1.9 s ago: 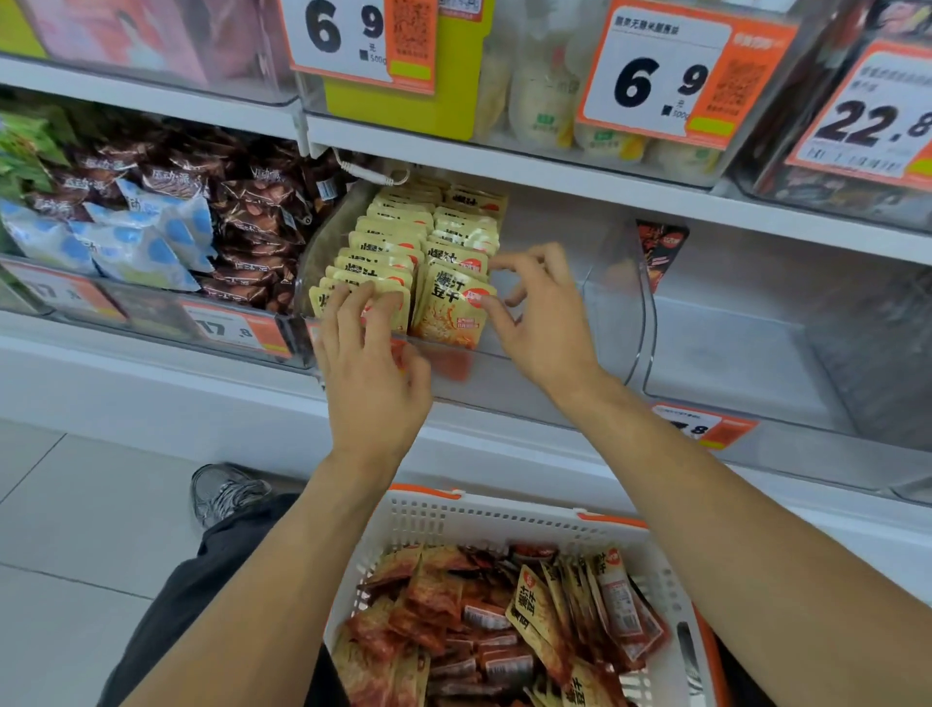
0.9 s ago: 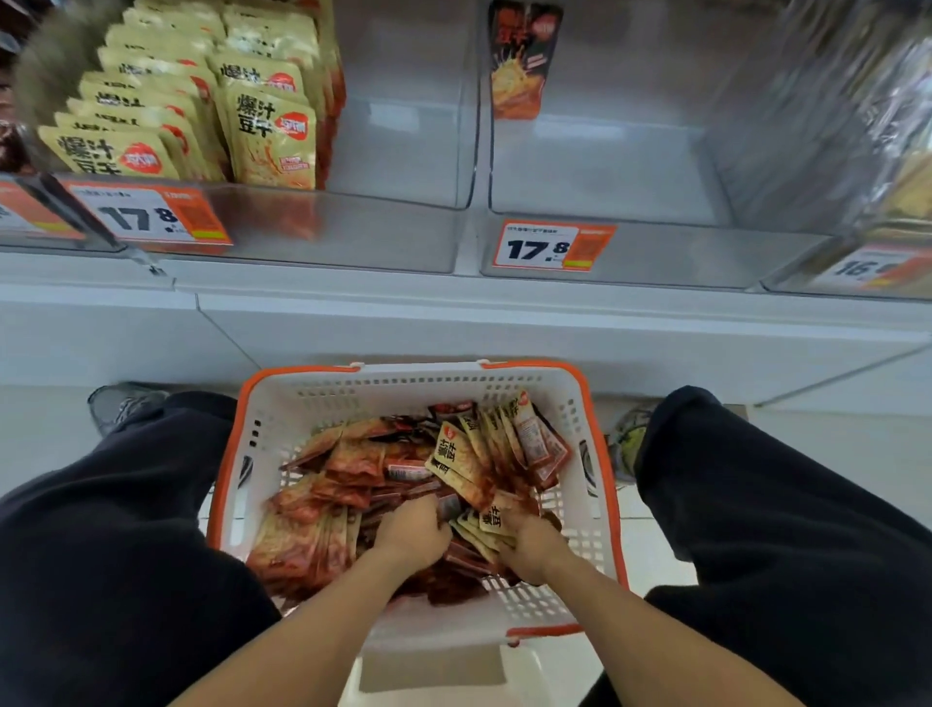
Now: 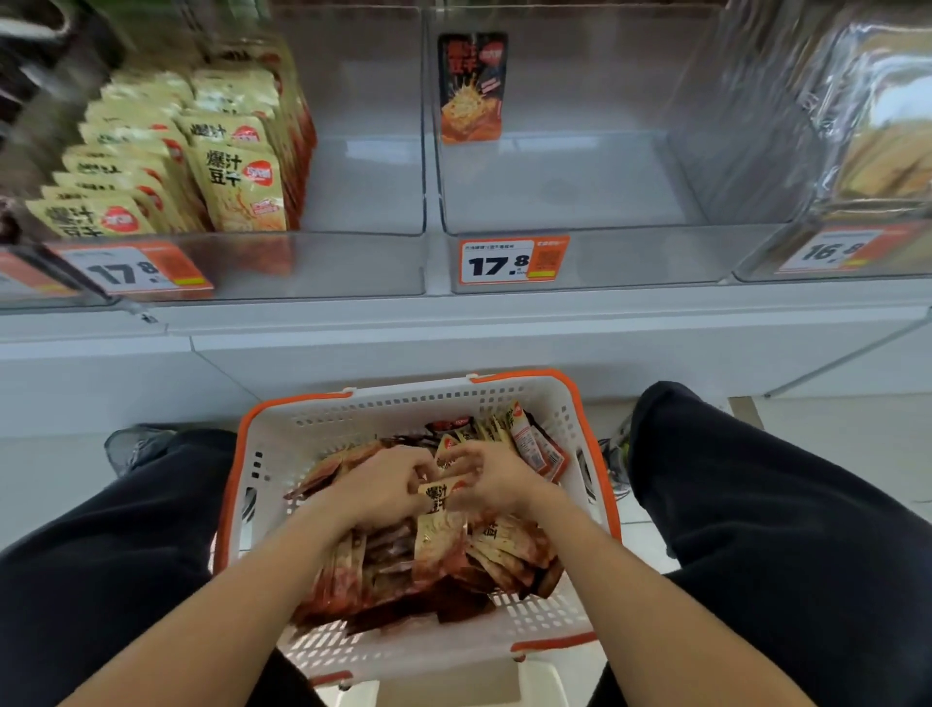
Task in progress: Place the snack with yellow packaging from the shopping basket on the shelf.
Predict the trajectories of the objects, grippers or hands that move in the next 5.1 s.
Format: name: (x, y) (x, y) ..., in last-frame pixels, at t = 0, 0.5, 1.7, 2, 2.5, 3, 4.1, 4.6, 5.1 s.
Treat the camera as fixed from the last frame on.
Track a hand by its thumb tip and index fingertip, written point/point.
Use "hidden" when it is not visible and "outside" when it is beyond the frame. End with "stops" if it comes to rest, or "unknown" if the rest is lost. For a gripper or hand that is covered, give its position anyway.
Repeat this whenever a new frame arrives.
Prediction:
yellow snack packet: (441, 528) (337, 324) (239, 205) stops
yellow snack packet: (459, 476) (459, 476) (459, 476) (459, 476) (459, 476) (450, 468) (442, 509) (396, 421) (263, 201)
left hand: (434, 500)/(437, 482) (333, 338)/(334, 333) (222, 261)/(178, 225) (209, 261)/(147, 199) (348, 384)/(351, 369) (402, 488)/(390, 475) (414, 482)/(417, 487) (399, 356)/(397, 349) (226, 249)/(214, 239)
right hand: (443, 507)/(441, 459) (353, 331)/(357, 309) (247, 191)/(249, 143) (245, 187)/(246, 144) (411, 389)/(411, 380) (460, 523)/(452, 469) (437, 527)/(443, 475) (415, 405)/(423, 373) (298, 179)/(290, 174)

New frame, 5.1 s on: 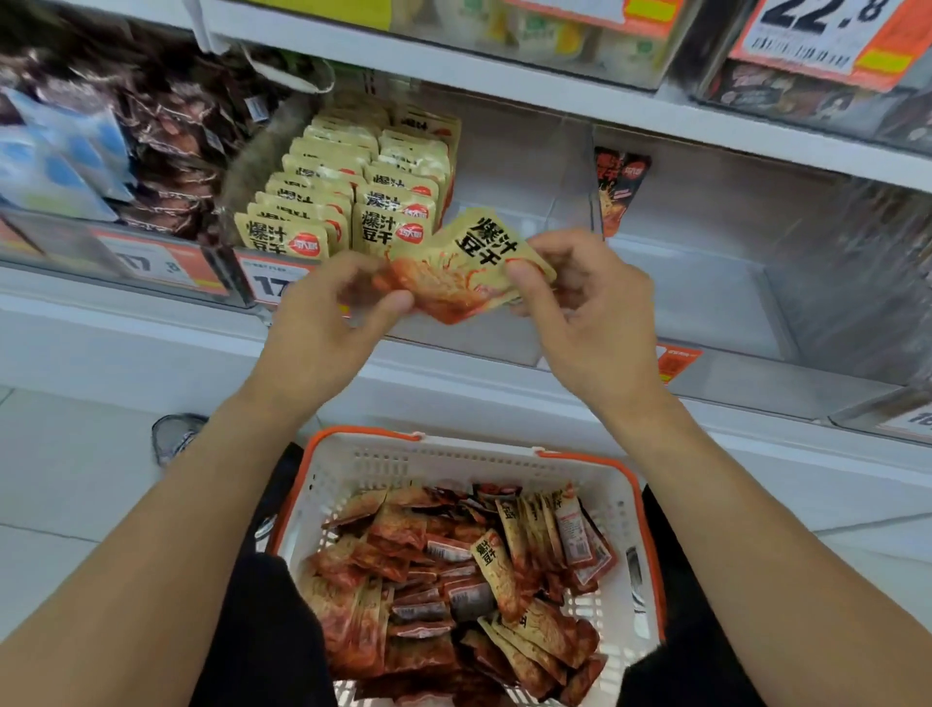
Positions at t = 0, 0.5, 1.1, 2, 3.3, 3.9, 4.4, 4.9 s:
yellow snack packet: (460, 267) (388, 241) (392, 247) (392, 247) (392, 247) hidden hidden hidden
yellow snack packet: (497, 571) (497, 571) (497, 571) (495, 566) (483, 362) (406, 238) (389, 261) (385, 279)
left hand: (404, 297)/(392, 284) (349, 288)/(323, 228) (382, 311)/(381, 289) (491, 593)/(489, 603) (471, 375)/(472, 365) (359, 297)/(331, 219) (364, 286)/(334, 220) (407, 423)/(410, 413)
right hand: (513, 262)/(521, 260) (399, 225)/(404, 223) (445, 301)/(454, 303) (504, 615)/(506, 594) (519, 368)/(529, 325) (420, 231)/(434, 190) (395, 236)/(407, 211) (461, 414)/(451, 401)

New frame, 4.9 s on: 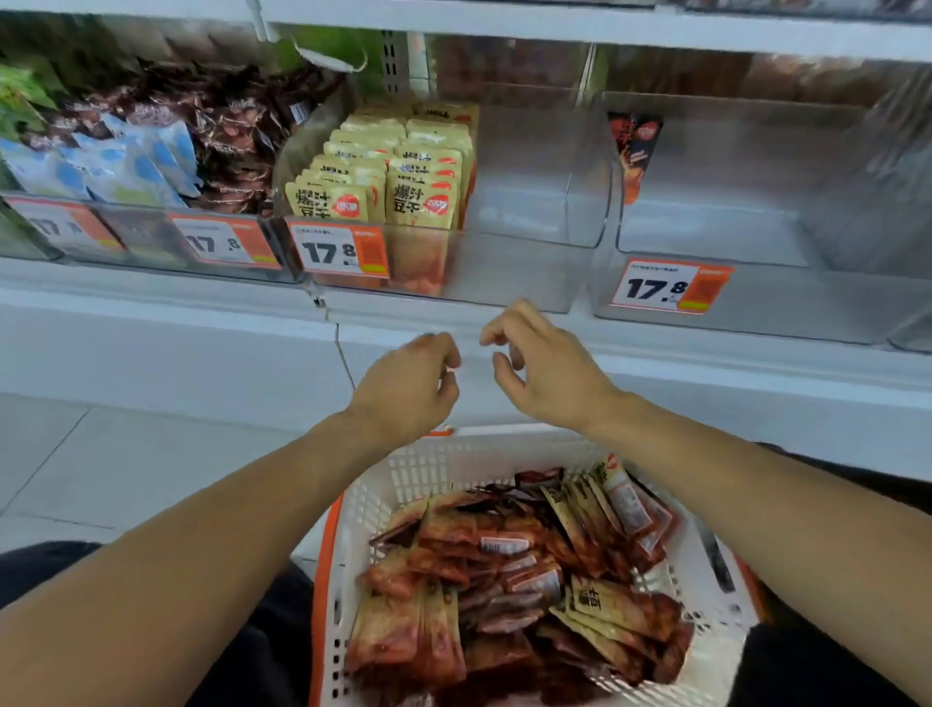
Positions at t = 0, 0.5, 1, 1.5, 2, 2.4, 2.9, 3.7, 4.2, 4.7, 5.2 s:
yellow snack packet: (504, 544) (504, 544) (497, 515) (466, 420) (474, 350) (476, 350) (452, 160) (423, 205) (418, 233) stops
yellow snack packet: (615, 606) (615, 606) (615, 606) (615, 606) (615, 606) (615, 606) (615, 606) (615, 606) (615, 606) (615, 606) (547, 579)
left hand: (448, 370)/(450, 362) (479, 587)/(464, 555) (482, 562)/(476, 530) (457, 391)/(444, 399) (460, 312)/(447, 368) (467, 349)/(465, 333) (382, 210)/(357, 161) (392, 237)/(358, 188) (388, 226)/(366, 179) (513, 475)/(514, 481) (496, 556)/(493, 556)
right hand: (500, 352)/(489, 340) (526, 629)/(526, 564) (508, 536)/(506, 539) (496, 398)/(497, 391) (514, 352)/(507, 345) (510, 318)/(533, 294) (479, 155)/(494, 119) (434, 183)/(438, 155) (472, 187)/(469, 183) (572, 480)/(567, 477) (541, 596)/(565, 558)

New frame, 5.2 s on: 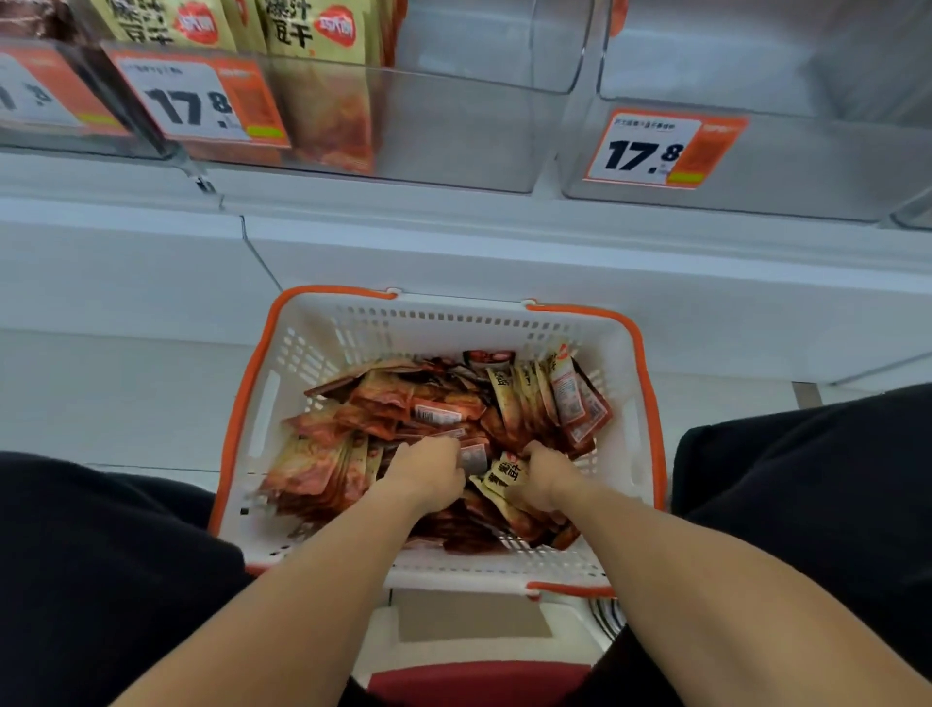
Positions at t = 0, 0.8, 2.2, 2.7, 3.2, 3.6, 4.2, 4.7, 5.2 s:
yellow snack packet: (508, 475) (461, 426) outside (319, 63) (320, 84) stops
black snack packet: hidden hidden (420, 397) (420, 397) (420, 397) (426, 410) (435, 385) (363, 253) (319, 50)
left hand: (456, 463)/(453, 462) (468, 393)/(441, 404) (277, 21)/outside (276, 23)/outside (277, 34)/(279, 10) (360, 414)/(356, 396) (360, 360)/(363, 373) (345, 258)/(349, 248) (269, 83)/(285, 63)
right hand: (502, 492)/(526, 454) (464, 439)/(466, 420) (320, 17)/outside (319, 13)/(325, 3) (364, 158)/(349, 150) (427, 404)/(434, 382) (444, 373)/(444, 368) (403, 243)/(411, 227) (370, 56)/(367, 29)

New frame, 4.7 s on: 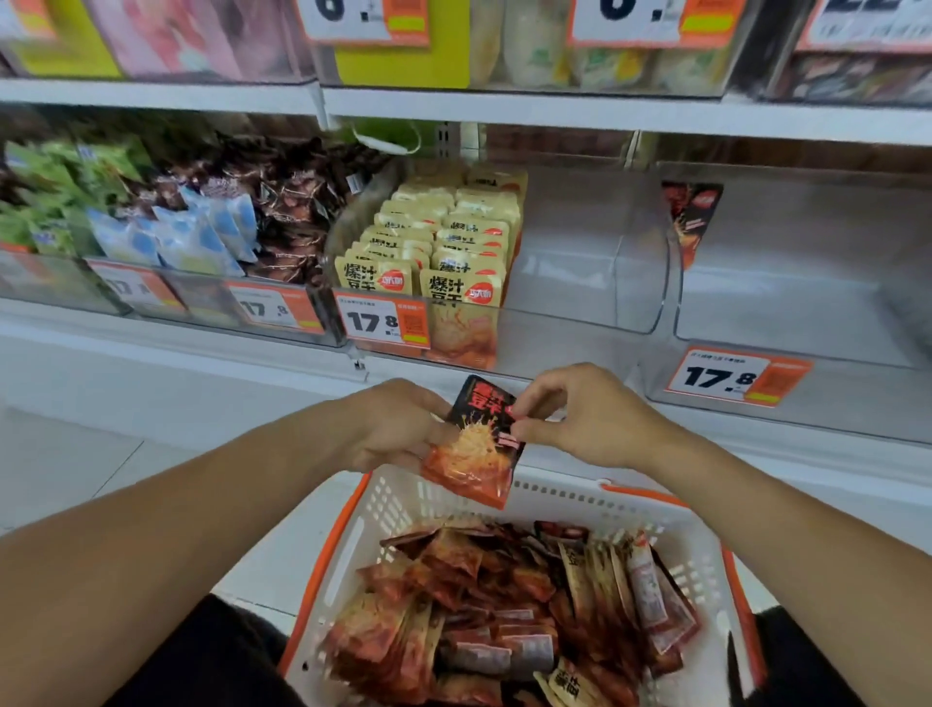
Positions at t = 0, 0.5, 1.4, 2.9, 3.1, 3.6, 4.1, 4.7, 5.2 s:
black snack packet: (478, 440) (475, 313) (800, 234) (693, 243) stops
yellow snack packet: (645, 585) (645, 585) (645, 585) (645, 585) (651, 589) (585, 559) (545, 434) (523, 251) (460, 304)
left hand: (458, 438)/(462, 429) (432, 321)/(445, 310) (640, 358)/(628, 261) (591, 518)/(597, 511) (590, 581)/(590, 573) (598, 514)/(593, 556) (554, 431)/(576, 415) (471, 298)/(445, 270) (432, 315)/(409, 257)
right hand: (508, 432)/(515, 420) (505, 315)/(506, 301) (816, 234)/(839, 242) (639, 510)/(640, 503) (660, 566)/(666, 580) (593, 558)/(605, 578) (592, 441)/(585, 399) (549, 256)/(560, 241) (470, 270)/(472, 248)

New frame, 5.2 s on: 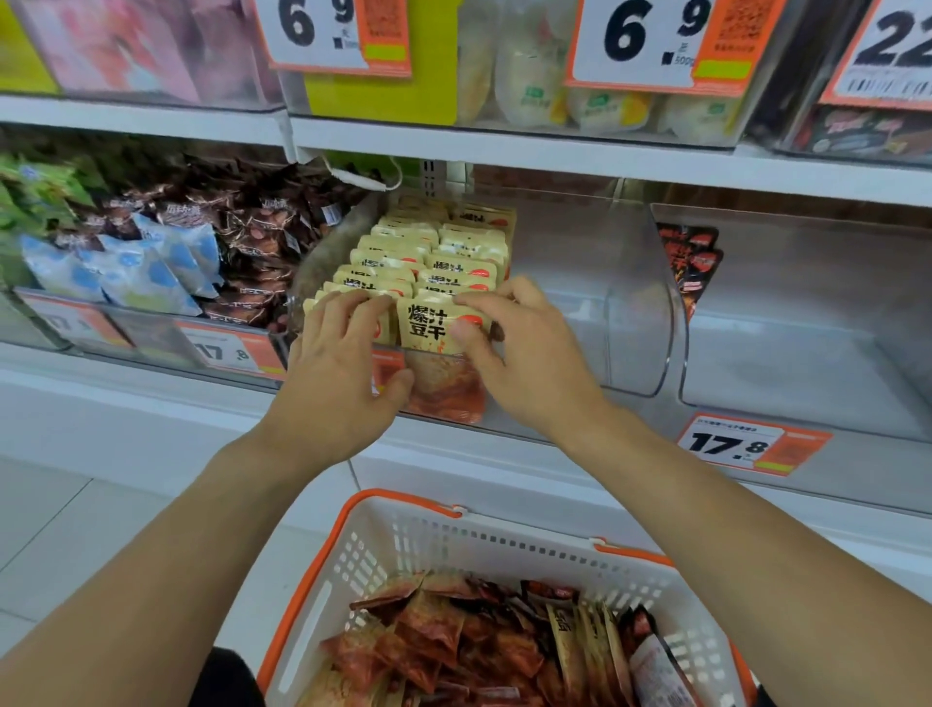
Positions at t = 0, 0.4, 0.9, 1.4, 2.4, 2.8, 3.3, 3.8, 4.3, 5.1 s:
yellow snack packet: (443, 354) (439, 360) (447, 376) (447, 376) (447, 376) (447, 376) (447, 376) (447, 376) hidden hidden
yellow snack packet: outside outside outside outside outside (553, 578) (496, 318) (444, 310) (431, 348) (431, 355)
left hand: (410, 370)/(387, 302) (409, 374)/(391, 301) (391, 349)/(381, 298) (509, 675)/(499, 674) outside (530, 553)/(529, 560) (395, 362)/(388, 310) (384, 379)/(373, 301) (391, 372)/(376, 305) (407, 377)/(404, 293)
right hand: (454, 321)/(457, 295) (459, 317)/(448, 299) (501, 376)/(490, 346) outside outside (553, 576)/(541, 545) (505, 320)/(507, 295) (447, 317)/(448, 261) (426, 335)/(424, 292) (428, 354)/(417, 315)

